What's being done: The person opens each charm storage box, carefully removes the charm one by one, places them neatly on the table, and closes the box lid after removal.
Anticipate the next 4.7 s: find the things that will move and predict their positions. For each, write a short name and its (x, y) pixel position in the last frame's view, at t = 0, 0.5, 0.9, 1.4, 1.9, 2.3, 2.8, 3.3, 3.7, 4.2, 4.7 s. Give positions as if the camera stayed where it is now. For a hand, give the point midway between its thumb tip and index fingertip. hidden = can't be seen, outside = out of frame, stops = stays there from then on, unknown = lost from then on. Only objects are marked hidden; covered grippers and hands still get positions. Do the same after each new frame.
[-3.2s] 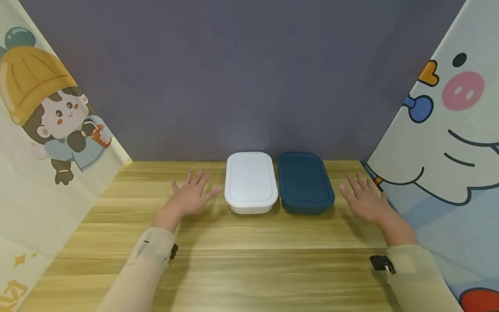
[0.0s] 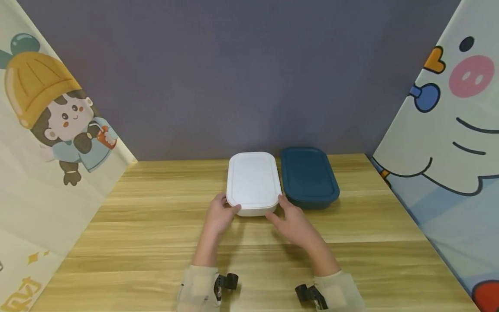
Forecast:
white plastic lid: (253, 180) (254, 175) (253, 168) (255, 163) (261, 159) (261, 163) (259, 184) (262, 196) (264, 180) (266, 194) (255, 192)
left hand: (236, 200) (235, 197) (233, 192) (235, 191) (244, 192) (235, 183) (227, 183) (230, 184) (232, 188) (232, 187) (222, 189)
right hand: (277, 204) (277, 201) (280, 195) (287, 188) (290, 185) (292, 188) (296, 183) (297, 185) (299, 190) (304, 179) (292, 182)

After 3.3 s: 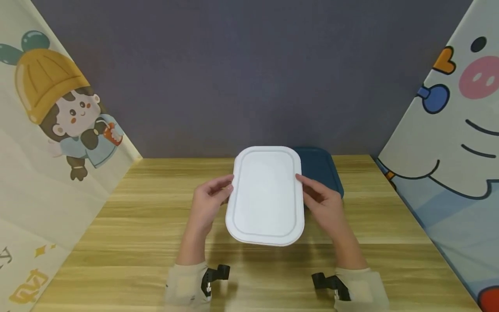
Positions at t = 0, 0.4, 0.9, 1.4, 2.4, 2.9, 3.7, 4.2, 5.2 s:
white plastic lid: (266, 195) (268, 180) (270, 193) (259, 192) (188, 224) (185, 227) (168, 220) (158, 210) (149, 203)
left hand: (234, 182) (236, 187) (236, 185) (226, 188) (162, 225) (159, 230) (144, 222) (135, 212) (122, 206)
right hand: (301, 185) (303, 190) (308, 179) (296, 182) (216, 221) (212, 229) (196, 220) (184, 208) (180, 211)

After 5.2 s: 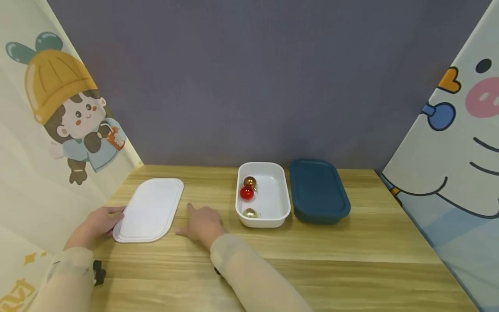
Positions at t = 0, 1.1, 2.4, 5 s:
right hand: (181, 219) (205, 248) (327, 193) (355, 185)

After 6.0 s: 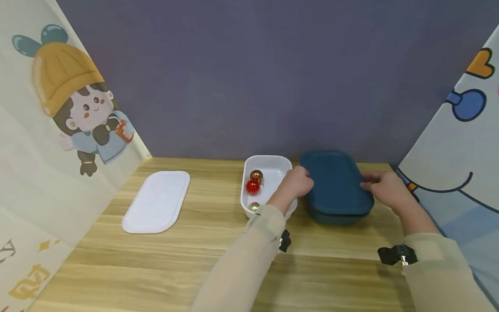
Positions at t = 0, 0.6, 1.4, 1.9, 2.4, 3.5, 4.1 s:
dark teal plastic lid: (335, 183) (335, 162) (301, 174) (296, 180) (289, 180) (275, 191) (251, 202)
left hand: (313, 176) (303, 156) (265, 167) (258, 175) (251, 178) (241, 184) (218, 194)
right hand: (368, 179) (372, 160) (342, 174) (334, 181) (328, 186) (316, 187) (288, 195)

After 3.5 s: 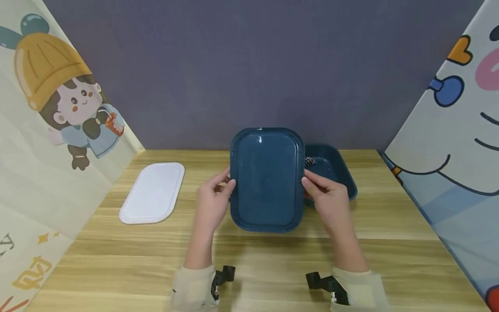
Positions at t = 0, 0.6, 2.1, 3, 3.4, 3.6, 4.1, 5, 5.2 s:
dark teal plastic lid: (267, 179) (244, 191) (198, 217) (204, 222) (204, 222) (204, 220) (203, 213) (205, 197) (205, 194)
left hand: (234, 174) (212, 185) (169, 218) (184, 231) (186, 247) (186, 245) (184, 238) (185, 219) (185, 216)
right hand: (305, 175) (279, 184) (230, 216) (228, 235) (224, 249) (224, 247) (222, 241) (217, 225) (217, 223)

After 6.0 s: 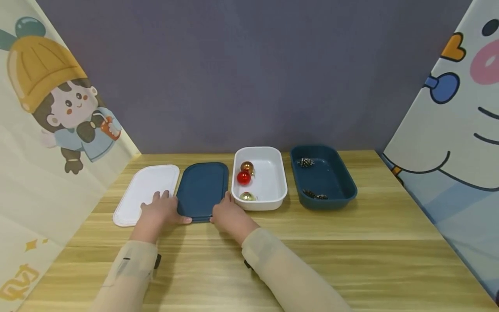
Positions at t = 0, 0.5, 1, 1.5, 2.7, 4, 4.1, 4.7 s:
pale gold ball ornament: (246, 197) (246, 197) (246, 197) hidden hidden (250, 190) (252, 186) (251, 174)
left hand: (182, 213) (182, 213) (184, 212) (202, 183) (243, 187) stops
right hand: (216, 217) (216, 217) (210, 211) (226, 182) (244, 195) (248, 186) (250, 183) (247, 175)

